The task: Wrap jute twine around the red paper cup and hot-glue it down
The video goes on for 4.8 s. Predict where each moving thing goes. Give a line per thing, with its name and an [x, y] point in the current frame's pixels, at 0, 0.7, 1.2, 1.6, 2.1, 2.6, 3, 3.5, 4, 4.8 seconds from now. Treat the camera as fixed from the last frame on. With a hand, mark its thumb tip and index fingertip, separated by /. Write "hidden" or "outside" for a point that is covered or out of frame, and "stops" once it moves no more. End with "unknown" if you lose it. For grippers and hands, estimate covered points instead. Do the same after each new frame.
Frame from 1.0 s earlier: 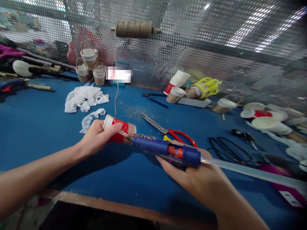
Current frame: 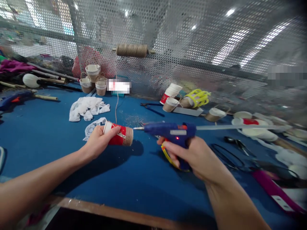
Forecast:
red paper cup partly wrapped in twine: [119, 135] [121, 136] [127, 150] [126, 147] [126, 150] [127, 154] [127, 154] [127, 153] [125, 149] [119, 134]
blue hot glue gun: [172, 133] [160, 121] [164, 125] stops
jute twine strand: [116, 109] [116, 109] [118, 112] [141, 104] [148, 102] [145, 107] [141, 110] [130, 115] [122, 118] [118, 114]
left hand: [121, 127]/[118, 137] [123, 136]/[111, 146] [128, 158]/[118, 166] [127, 142]/[120, 154] [131, 143]/[123, 153] [132, 148]/[122, 159] [129, 152]/[121, 165] [127, 154]/[111, 167] [125, 144]/[118, 157] [122, 124]/[123, 130]
right hand: [161, 142]/[163, 146] [159, 120]/[163, 124] [112, 125]/[112, 136] [149, 107]/[145, 121] [155, 110]/[148, 125] [150, 111]/[146, 126] [143, 115]/[141, 128] [135, 123]/[133, 135] [129, 129]/[129, 141] [127, 134]/[131, 134]

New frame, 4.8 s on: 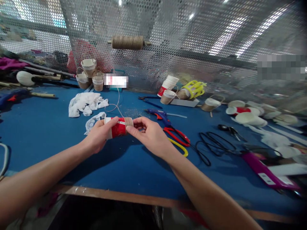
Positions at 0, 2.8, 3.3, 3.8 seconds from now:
blue hot glue gun: [161, 116] [165, 118] [165, 131] [164, 133]
jute twine strand: [118, 107] [113, 103] stops
left hand: [122, 117]/[123, 122] [123, 129]/[124, 132] [124, 132]/[127, 133] [124, 132]/[126, 132]
right hand: [127, 126]/[131, 126] [157, 127]/[156, 129] [152, 138]/[151, 139] [152, 139]/[151, 143]

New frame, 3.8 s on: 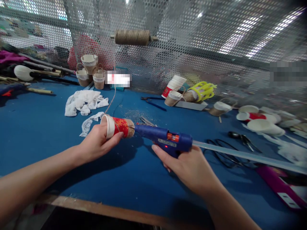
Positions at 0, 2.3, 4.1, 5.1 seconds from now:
blue hot glue gun: [167, 139] [164, 149] [168, 144] [168, 145]
left hand: [122, 135]/[125, 135] [121, 122]/[123, 124] [123, 140]/[126, 143] [122, 134]/[128, 137]
right hand: [153, 146]/[152, 149] [155, 149]/[152, 154] [161, 145]/[155, 149] [160, 149]/[155, 151]

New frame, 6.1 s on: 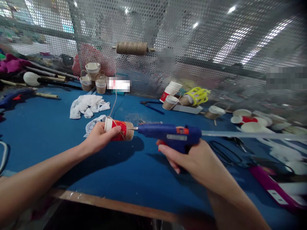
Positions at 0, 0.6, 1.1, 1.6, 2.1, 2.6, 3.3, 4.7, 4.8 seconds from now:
red paper cup partly wrapped in twine: [119, 130] [122, 133] [127, 143] [126, 144] [127, 148] [127, 147] [128, 149] [126, 145] [123, 138]
blue hot glue gun: [173, 135] [165, 116] [163, 120] stops
jute twine strand: [114, 105] [114, 105] [115, 117] [138, 102] [139, 102] [139, 102] [135, 108] [122, 114] [125, 110]
left hand: [122, 127]/[124, 130] [123, 132]/[124, 137] [128, 149]/[119, 157] [130, 141]/[126, 148] [130, 145]/[128, 149] [131, 145]/[127, 150] [131, 151]/[128, 156] [127, 145]/[125, 148] [125, 135]/[125, 136]
right hand: [157, 144]/[161, 149] [162, 114]/[166, 123] [131, 116]/[128, 133] [141, 115]/[138, 120] [142, 115]/[141, 121] [143, 115]/[142, 122] [136, 118]/[137, 124] [129, 130]/[130, 135] [133, 125]/[134, 130]

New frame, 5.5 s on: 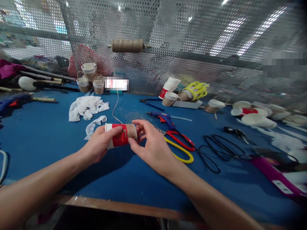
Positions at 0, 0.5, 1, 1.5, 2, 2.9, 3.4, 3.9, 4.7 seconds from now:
red paper cup partly wrapped in twine: [121, 135] [122, 135] [123, 135] [121, 134] [123, 132] [122, 132] [125, 135] [126, 137] [125, 141]
left hand: [124, 127]/[125, 130] [125, 129]/[127, 131] [128, 134]/[129, 135] [126, 135]/[126, 134] [127, 138]/[126, 139] [126, 133]/[125, 133] [131, 144]/[131, 139] [134, 145]/[129, 146] [129, 137]/[128, 143]
right hand: [131, 139]/[131, 123] [132, 140]/[132, 123] [139, 133]/[138, 125] [137, 133]/[135, 125] [147, 121]/[144, 125] [134, 135]/[137, 139] [141, 132]/[132, 132] [138, 134]/[129, 128] [156, 118]/[154, 117]

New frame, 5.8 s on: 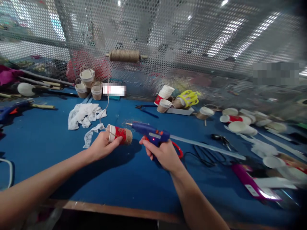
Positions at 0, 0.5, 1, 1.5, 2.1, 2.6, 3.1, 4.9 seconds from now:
blue hot glue gun: [153, 133] [147, 139] [146, 139] [147, 140] [147, 141] [147, 142] [147, 143] [149, 142]
right hand: [143, 139]/[142, 142] [140, 145]/[143, 151] [140, 145]/[144, 153] [141, 147]/[147, 155] [142, 148]/[147, 159] [142, 152]/[144, 158] [143, 155]/[141, 157] [143, 150]/[150, 157]

